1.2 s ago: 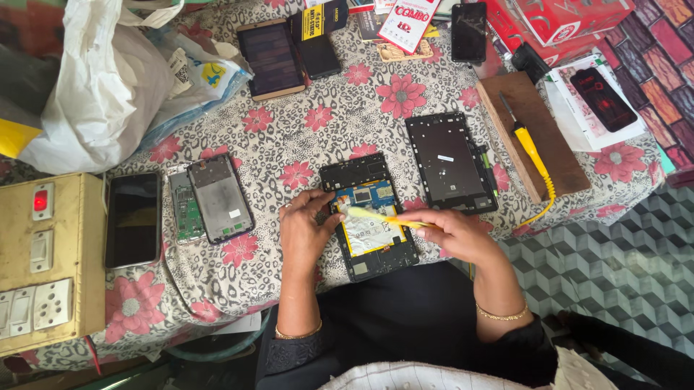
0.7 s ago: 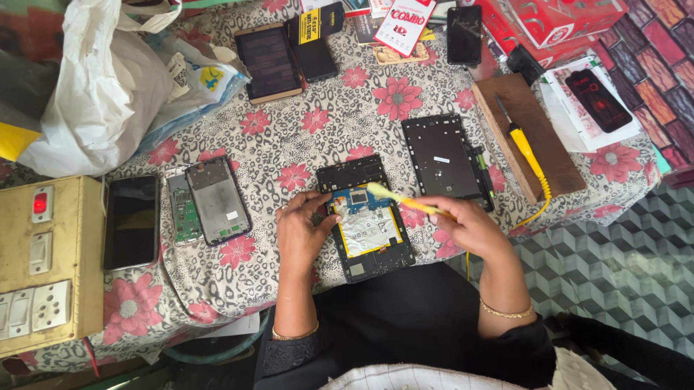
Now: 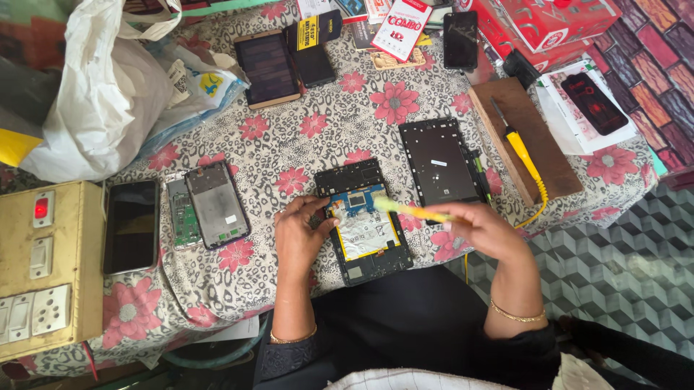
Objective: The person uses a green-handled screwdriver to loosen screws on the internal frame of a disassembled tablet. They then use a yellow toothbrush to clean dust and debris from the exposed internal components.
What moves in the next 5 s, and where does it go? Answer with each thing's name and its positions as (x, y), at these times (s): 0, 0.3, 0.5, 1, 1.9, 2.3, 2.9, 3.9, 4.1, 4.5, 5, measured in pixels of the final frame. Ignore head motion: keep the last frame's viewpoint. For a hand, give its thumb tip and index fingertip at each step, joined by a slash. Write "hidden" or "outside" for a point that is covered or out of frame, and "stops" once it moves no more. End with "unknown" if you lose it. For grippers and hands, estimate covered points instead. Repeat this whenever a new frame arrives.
yellow toothbrush: (419, 212) (420, 207) (417, 215) (386, 216) (364, 222) (366, 208) (384, 210) (402, 211) (418, 208) (392, 198) (408, 187)
left hand: (337, 223)/(325, 200) (337, 223)/(325, 200) (337, 223)/(325, 200) (338, 222)/(326, 201) (338, 224)/(307, 182) (332, 231)/(315, 186) (337, 225)/(324, 193) stops
right hand: (442, 227)/(426, 209) (444, 226)/(429, 208) (436, 230)/(421, 210) (402, 233)/(391, 214) (382, 234)/(368, 221) (387, 222)/(374, 206) (405, 226)/(395, 209) (423, 222)/(408, 205) (438, 219)/(425, 204) (405, 209)/(398, 192) (425, 200)/(416, 184)

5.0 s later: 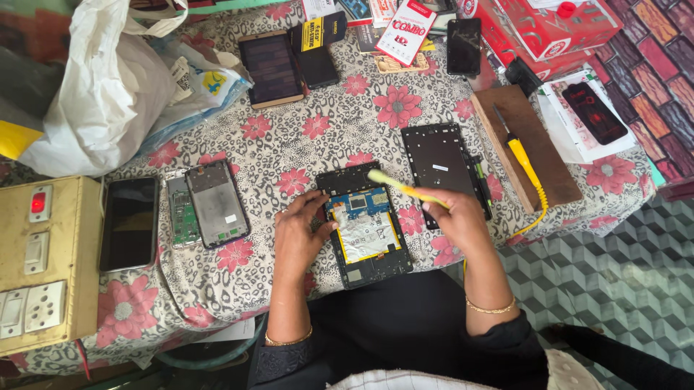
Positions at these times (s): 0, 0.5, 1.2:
yellow toothbrush: (410, 191) (412, 181) (369, 188)
right hand: (427, 204)/(419, 187) (423, 198)/(419, 180) (390, 205)/(378, 188)

